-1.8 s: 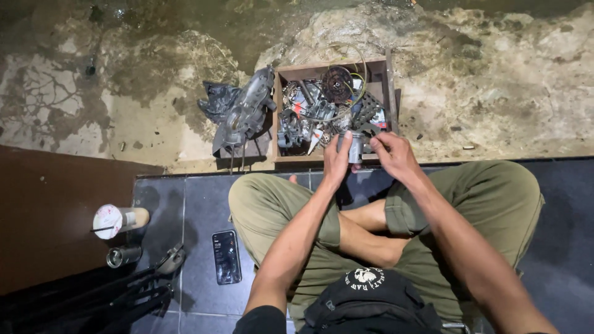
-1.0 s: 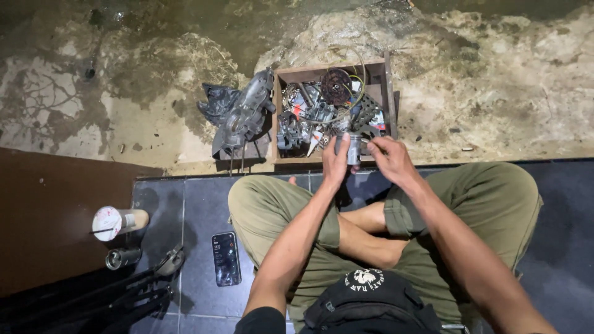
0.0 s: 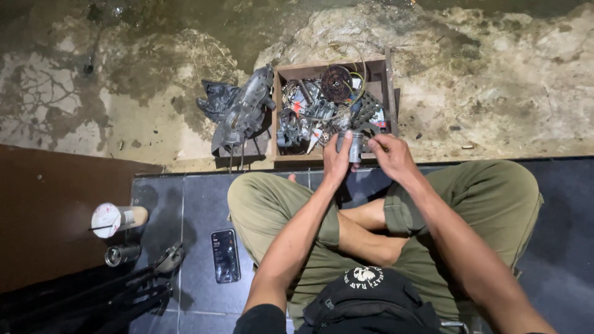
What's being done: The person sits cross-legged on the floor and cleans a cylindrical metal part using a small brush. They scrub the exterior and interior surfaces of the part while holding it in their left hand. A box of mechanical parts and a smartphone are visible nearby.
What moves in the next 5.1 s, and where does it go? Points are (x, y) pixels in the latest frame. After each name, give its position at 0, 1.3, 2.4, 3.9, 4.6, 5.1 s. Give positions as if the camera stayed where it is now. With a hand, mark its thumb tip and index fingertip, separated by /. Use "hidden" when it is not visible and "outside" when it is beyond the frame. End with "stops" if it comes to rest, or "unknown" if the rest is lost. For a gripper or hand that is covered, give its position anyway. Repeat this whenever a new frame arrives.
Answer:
left hand: (358, 133)/(358, 138) (345, 134)/(344, 137) (360, 131)/(356, 133) (356, 132)/(358, 141) (356, 138)/(356, 141) (367, 146)/(356, 143)

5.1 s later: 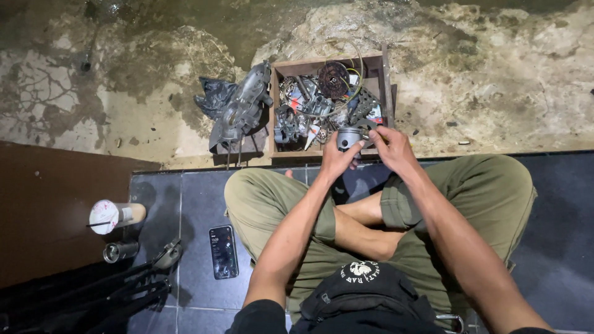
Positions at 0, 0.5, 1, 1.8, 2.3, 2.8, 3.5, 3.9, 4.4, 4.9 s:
small wire brush: (368, 135) (367, 137) (369, 137) (371, 135) (370, 143) (370, 144) (370, 148) (378, 144) (370, 144) (370, 145)
left hand: (363, 142)/(352, 139) (352, 128)/(348, 134) (343, 129)/(346, 136) (346, 132)/(346, 134) stops
right hand: (371, 132)/(372, 142) (368, 138)/(367, 145) (368, 138)/(366, 143) (371, 136)/(370, 144) (370, 142)/(370, 152) (371, 144)/(369, 153) (369, 147)/(368, 157) (374, 142)/(373, 150) (370, 143)/(368, 152) (368, 144)/(369, 155)

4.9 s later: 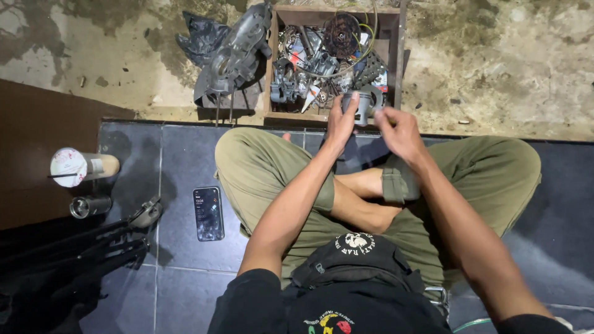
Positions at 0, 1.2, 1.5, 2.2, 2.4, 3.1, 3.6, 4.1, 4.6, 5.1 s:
small wire brush: (380, 114) (375, 118) (376, 123) (371, 123) (373, 118) (373, 117) (376, 113) (377, 112) (376, 116) (370, 121)
left hand: (359, 93)/(350, 96) (354, 94)/(350, 98) (352, 95)/(343, 98) (362, 96)/(349, 105) (362, 95)/(349, 106) (354, 94)/(348, 105) (356, 93)/(358, 108) (349, 91)/(355, 105) (360, 94)/(361, 109) (350, 90)/(355, 107)
right hand: (378, 113)/(377, 125) (373, 118)/(369, 126) (373, 121)/(372, 130) (369, 125)/(367, 132) (373, 119)/(368, 125) (373, 118)/(371, 130) (373, 111)/(375, 128) (377, 115)/(375, 126) (375, 116)/(375, 127) (371, 122)/(372, 135)

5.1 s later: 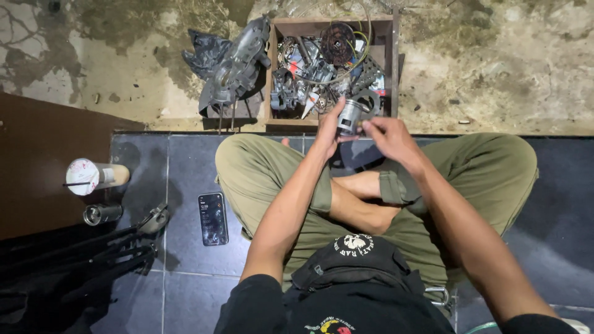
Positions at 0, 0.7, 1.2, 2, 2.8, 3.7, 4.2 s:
small wire brush: (366, 124) (373, 113) (371, 113) (373, 114) (374, 111) (366, 125) (363, 126)
right hand: (366, 125)/(368, 137) (373, 113)/(372, 125) (371, 114)/(374, 128) (372, 113)/(372, 126) (376, 110)/(378, 126) (364, 128)/(368, 139) (362, 127)/(368, 140)

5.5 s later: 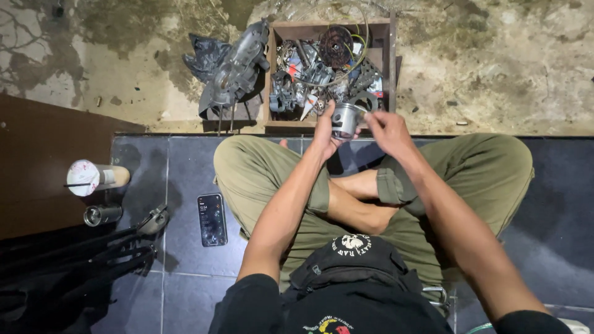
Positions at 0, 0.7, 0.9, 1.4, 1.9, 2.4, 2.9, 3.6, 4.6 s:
small wire brush: (366, 114) (360, 128) (360, 128) (362, 127) (359, 130) (361, 131) (359, 127) (364, 114) (363, 113)
left hand: (334, 99)/(351, 113) (331, 101)/(345, 113) (331, 103)/(344, 114) (331, 101)/(345, 112) (331, 101)/(344, 113) (334, 103)/(343, 114) (331, 103)/(339, 113) (339, 105)/(344, 119) (341, 104)/(346, 121)
right hand: (367, 117)/(370, 130) (359, 131)/(365, 142) (360, 131)/(364, 141) (362, 129)/(365, 139) (358, 131)/(365, 142) (360, 134)/(362, 144) (360, 132)/(365, 144) (368, 118)/(372, 131) (366, 117)/(369, 131)

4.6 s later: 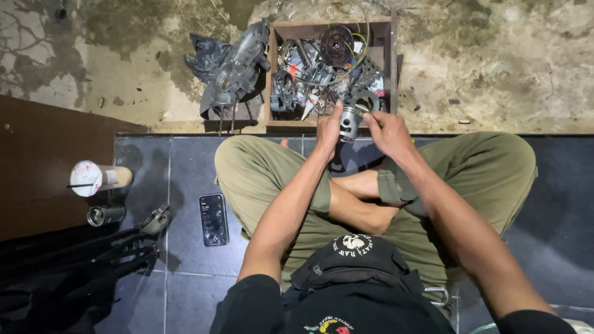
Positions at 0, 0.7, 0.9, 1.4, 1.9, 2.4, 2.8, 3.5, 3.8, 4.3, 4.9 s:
small wire brush: (363, 112) (365, 118) (360, 124) (361, 114) (360, 115) stops
left hand: (341, 103)/(346, 120) (343, 106)/(347, 123) (340, 106)/(345, 125) (347, 102)/(346, 114) (346, 103)/(343, 111) stops

